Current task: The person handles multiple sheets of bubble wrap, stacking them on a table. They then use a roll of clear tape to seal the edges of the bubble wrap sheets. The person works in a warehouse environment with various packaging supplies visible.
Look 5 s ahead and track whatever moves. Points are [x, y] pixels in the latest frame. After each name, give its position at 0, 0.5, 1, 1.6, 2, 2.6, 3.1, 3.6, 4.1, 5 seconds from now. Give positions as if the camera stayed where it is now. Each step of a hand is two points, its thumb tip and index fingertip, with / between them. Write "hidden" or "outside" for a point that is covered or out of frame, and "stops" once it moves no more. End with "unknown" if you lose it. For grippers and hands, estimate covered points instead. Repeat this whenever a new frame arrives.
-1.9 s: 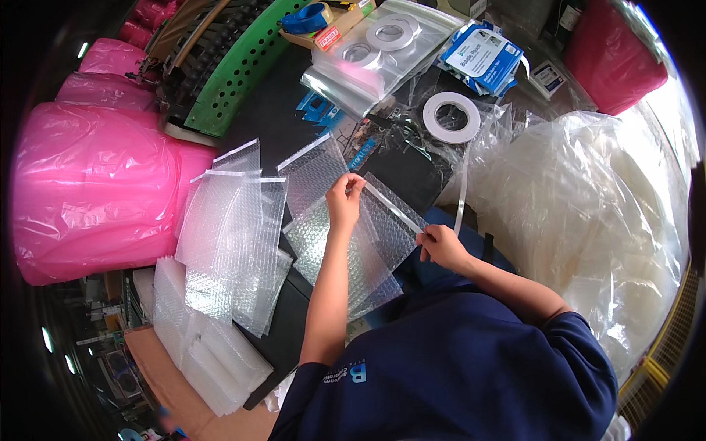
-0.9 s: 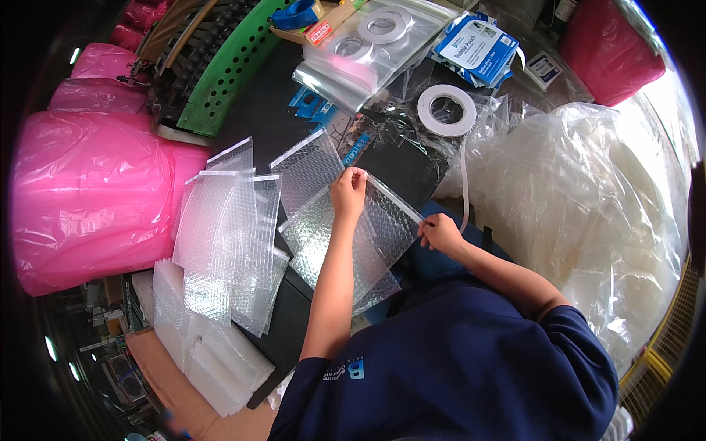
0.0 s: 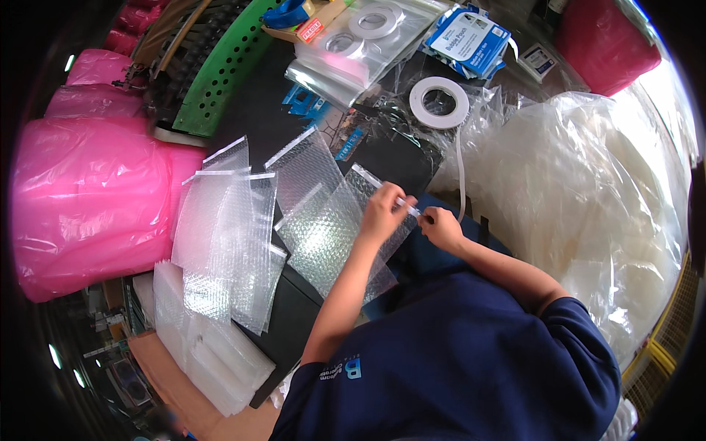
white tape roll: [439, 103] [439, 103] [439, 103] [436, 102] [437, 101] [427, 112] stops
stack of clear bubble pouches: [359, 226] [349, 228] [345, 231] [344, 239] [344, 239] [358, 229] [357, 187] [355, 235] [298, 196] [346, 181]
left hand: [414, 200]/[401, 199] [411, 203]/[402, 198] [402, 175]/[392, 170] [459, 216]/[460, 194] [421, 295]/[414, 270] [335, 237]/[331, 236] [329, 217]/[325, 205] [340, 235]/[324, 230] [261, 215]/[236, 205] [208, 192]/[201, 198]
right hand: [419, 217]/[426, 224] [416, 214]/[420, 214] [441, 182]/[437, 172] [455, 123]/[448, 101] [447, 126]/[441, 115] [384, 199]/[390, 194] [413, 137]/[403, 133] [368, 195]/[371, 153] [373, 191]/[367, 169] [392, 179]/[396, 176]

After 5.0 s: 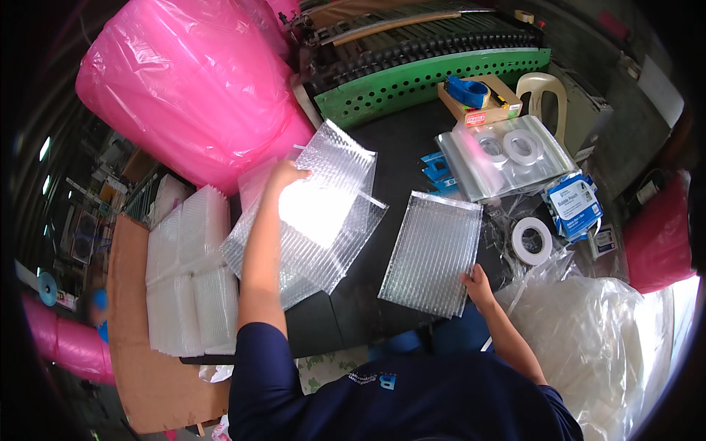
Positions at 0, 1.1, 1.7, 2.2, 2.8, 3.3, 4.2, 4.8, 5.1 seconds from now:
stack of clear bubble pouches: [432, 254] [441, 256] [443, 284] [449, 281] [439, 277] [434, 267] stops
stack of clear bubble pouches: hidden hidden [315, 225] [315, 225] [305, 218] [353, 257] [394, 269] [517, 255] [489, 252]
left hand: [315, 175]/[299, 173] [388, 292]/[393, 265] [431, 306]/[407, 268] [413, 305]/[408, 281] [282, 207]/[256, 216] [330, 320]/[319, 297] [356, 316]/[362, 295] [285, 224]/[268, 210] [314, 211]/[302, 195]
right hand: [461, 274]/[465, 274] [469, 266]/[480, 234] [471, 292]/[479, 249] [469, 296]/[469, 271] [455, 289]/[460, 263] [427, 268]/[437, 241] [440, 282]/[432, 255] [544, 282]/[539, 262] [522, 276]/[517, 257]

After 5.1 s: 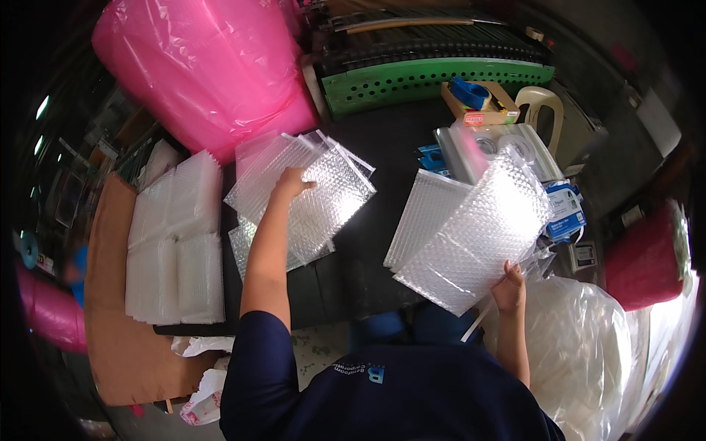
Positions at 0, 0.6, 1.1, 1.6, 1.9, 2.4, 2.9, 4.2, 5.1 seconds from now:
stack of clear bubble pouches: [425, 217] [425, 217] [425, 217] [425, 217] [428, 221] [431, 225] [390, 226] [186, 277] [191, 273]
stack of clear bubble pouches: [480, 237] [332, 227] [332, 271] [356, 281] [426, 214] [431, 221] [388, 227] [185, 278] hidden
left hand: [313, 186]/[303, 169] [271, 280]/[256, 248] [333, 301]/[300, 273] [308, 262]/[311, 242] [368, 213]/[381, 208] [412, 226]/[397, 216] [374, 271]/[326, 254] [184, 302]/[195, 298] [182, 281]/[169, 308]
right hand: [509, 265]/[505, 249] [379, 247]/[387, 206] [372, 299]/[366, 264] [402, 268]/[393, 250] [467, 209]/[456, 193] [473, 224]/[472, 230] [431, 246]/[428, 226] [377, 281]/[373, 265] [378, 284]/[375, 266]

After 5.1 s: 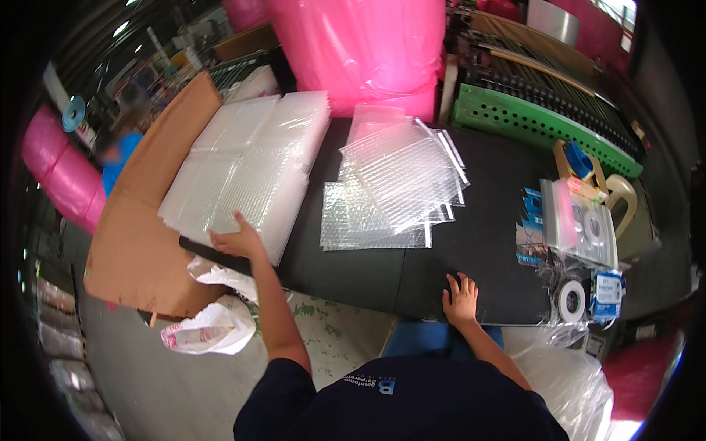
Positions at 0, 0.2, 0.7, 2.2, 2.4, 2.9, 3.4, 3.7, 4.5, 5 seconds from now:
stack of clear bubble pouches: [403, 174] [403, 174] [450, 250] [486, 275] [491, 281] [488, 291] [489, 290] [496, 284] [532, 271] [511, 297]
left hand: [242, 209]/[212, 231] [366, 182]/[326, 181] [430, 290]/[428, 292] [470, 321]/[466, 306] [480, 322]/[476, 307] [380, 185]/[379, 170] [395, 173]/[390, 166] [483, 301]/[475, 287] [473, 288]/[478, 257] [468, 304]/[475, 285]
right hand: [445, 293]/[450, 276] [440, 291]/[445, 274] [472, 267]/[473, 263] [494, 291]/[495, 284] [491, 297]/[496, 291] [499, 302]/[503, 294] [497, 303]/[503, 296] [504, 293]/[506, 290] [514, 312]/[540, 287] [500, 325]/[525, 299]

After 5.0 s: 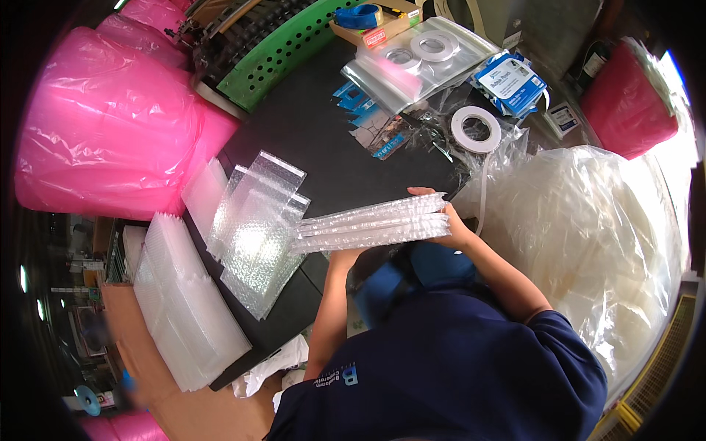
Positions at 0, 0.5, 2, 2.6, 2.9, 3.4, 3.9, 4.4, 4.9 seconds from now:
stack of clear bubble pouches: [373, 224] [372, 168] [384, 181] stops
stack of clear bubble pouches: [256, 215] [256, 215] [333, 221] [375, 193] [325, 235] [327, 251] [306, 230] [308, 262] [286, 238]
left hand: [378, 240]/[368, 219] [375, 227]/[362, 207] [264, 246]/[267, 240] [279, 269]/[260, 248] [319, 260]/[303, 237] [257, 250]/[241, 245] [288, 288]/[265, 263] [275, 274]/[261, 254] [262, 282]/[253, 267]
right hand: [412, 236]/[412, 191] [415, 202]/[419, 165] [365, 229]/[355, 217] [407, 196]/[398, 181] [345, 232]/[338, 224] [346, 245]/[343, 228] [331, 238]/[328, 199] [341, 265]/[329, 247] [330, 267]/[318, 227]

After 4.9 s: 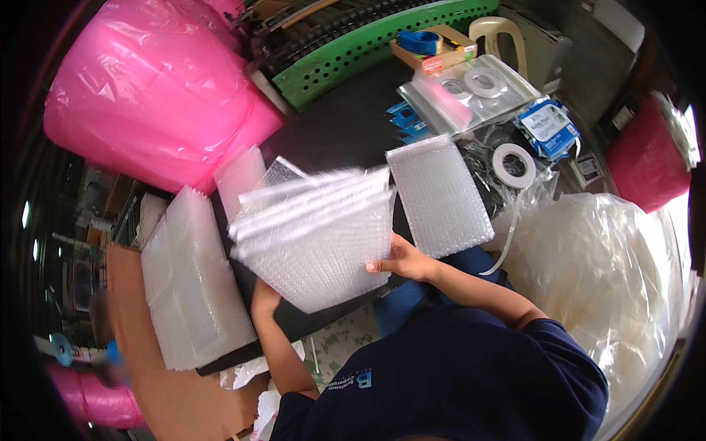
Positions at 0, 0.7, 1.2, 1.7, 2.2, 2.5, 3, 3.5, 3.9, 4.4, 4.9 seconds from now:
stack of clear bubble pouches: [439, 196] [439, 196] [439, 196] [438, 196] [437, 195] [391, 207] [411, 218] [412, 216] [394, 217] [322, 264] [322, 273]
stack of clear bubble pouches: [318, 237] [329, 261] [354, 290] [427, 188] [434, 195] [388, 208] [410, 218] [413, 216] [396, 216] [322, 264] [322, 273]
single clear bubble pouch: [278, 176] [278, 176] [278, 176] [278, 176] [278, 176] [278, 176] [278, 176] [278, 176] [278, 176] [278, 176] [281, 206]
left hand: [288, 274]/[281, 258] [343, 283]/[328, 271] [320, 283]/[323, 266] [403, 190]/[366, 160] [415, 208]/[403, 201] [396, 256]/[373, 231] [380, 261]/[342, 229] [382, 259]/[354, 220] [363, 249]/[338, 230] [295, 303]/[276, 311] [252, 217]/[225, 226]
right hand: [368, 269]/[362, 228] [376, 261]/[374, 229] [391, 236]/[374, 224] [462, 156]/[460, 139] [453, 186]/[467, 184] [417, 221]/[406, 171] [424, 233]/[400, 197] [498, 172]/[480, 160] [462, 148]/[433, 150] [374, 214]/[376, 191] [376, 222]/[373, 197]

